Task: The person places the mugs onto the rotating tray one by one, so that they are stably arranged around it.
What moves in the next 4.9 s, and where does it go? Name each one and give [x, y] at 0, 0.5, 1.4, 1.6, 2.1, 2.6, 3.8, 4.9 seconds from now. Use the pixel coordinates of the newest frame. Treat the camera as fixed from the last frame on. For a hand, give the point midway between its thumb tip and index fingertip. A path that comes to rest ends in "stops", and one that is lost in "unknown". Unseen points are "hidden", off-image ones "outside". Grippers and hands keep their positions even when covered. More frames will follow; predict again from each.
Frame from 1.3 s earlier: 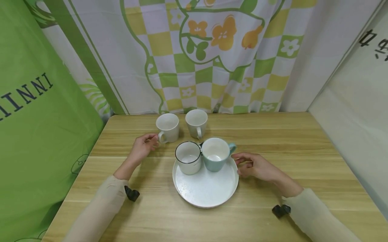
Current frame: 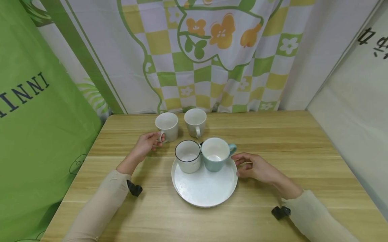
white ceramic mug: [167, 126] [167, 126] [168, 126] [167, 127] [167, 127] [164, 128] [162, 125] [180, 132]
left hand: [166, 134] [167, 135] [166, 135] [166, 136] [164, 136] [161, 136] [157, 137] [167, 148]

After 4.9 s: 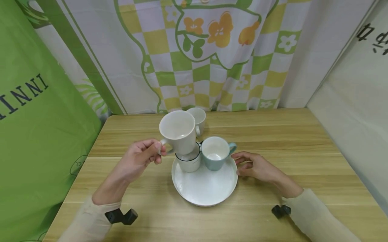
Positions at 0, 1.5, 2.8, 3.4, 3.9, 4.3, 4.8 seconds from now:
white ceramic mug: [179, 132] [217, 168] [224, 178] stops
left hand: [166, 148] [200, 184] [210, 192] [211, 192] [209, 190] [209, 191] [215, 198]

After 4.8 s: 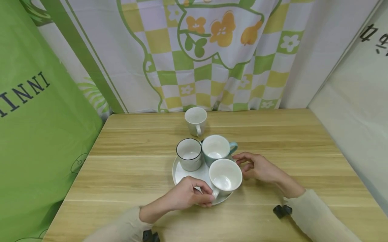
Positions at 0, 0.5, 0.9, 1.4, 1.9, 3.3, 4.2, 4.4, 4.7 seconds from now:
left hand: [216, 198] [220, 202] [220, 201] [215, 190] [210, 172] [200, 132] [199, 127] stops

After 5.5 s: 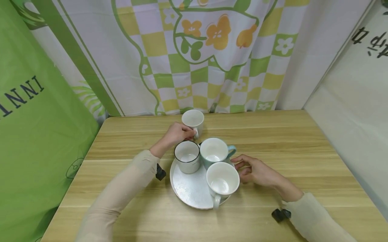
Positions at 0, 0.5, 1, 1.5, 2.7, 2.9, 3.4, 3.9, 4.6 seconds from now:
white ceramic mug: [193, 122] [192, 122] [191, 121] [191, 121] [189, 121] [189, 121] [189, 121] [187, 121] [184, 120]
left hand: [199, 134] [195, 132] [189, 131] [191, 130] [188, 128] [187, 128] [187, 128] [185, 128] [181, 128]

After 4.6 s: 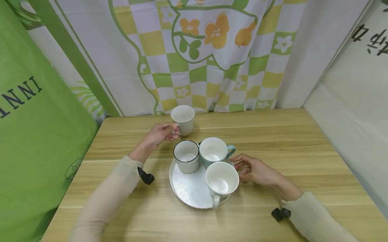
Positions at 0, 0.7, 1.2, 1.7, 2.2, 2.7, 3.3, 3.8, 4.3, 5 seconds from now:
white ceramic mug: [183, 120] [178, 116] [173, 116] [169, 118] [168, 121] [171, 132] [180, 149] [186, 164] [186, 171] [188, 178]
left hand: [180, 128] [174, 127] [169, 128] [164, 131] [161, 138] [160, 152] [166, 169] [170, 185] [171, 192] [175, 198]

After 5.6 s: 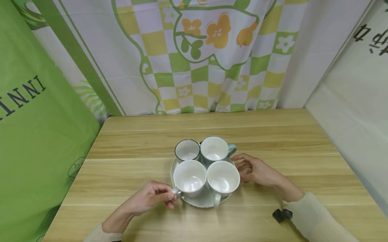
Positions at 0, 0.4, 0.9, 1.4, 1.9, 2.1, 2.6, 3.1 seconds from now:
left hand: [177, 198] [177, 197] [177, 195] [176, 192] [174, 183] [174, 181] [176, 173] [174, 172]

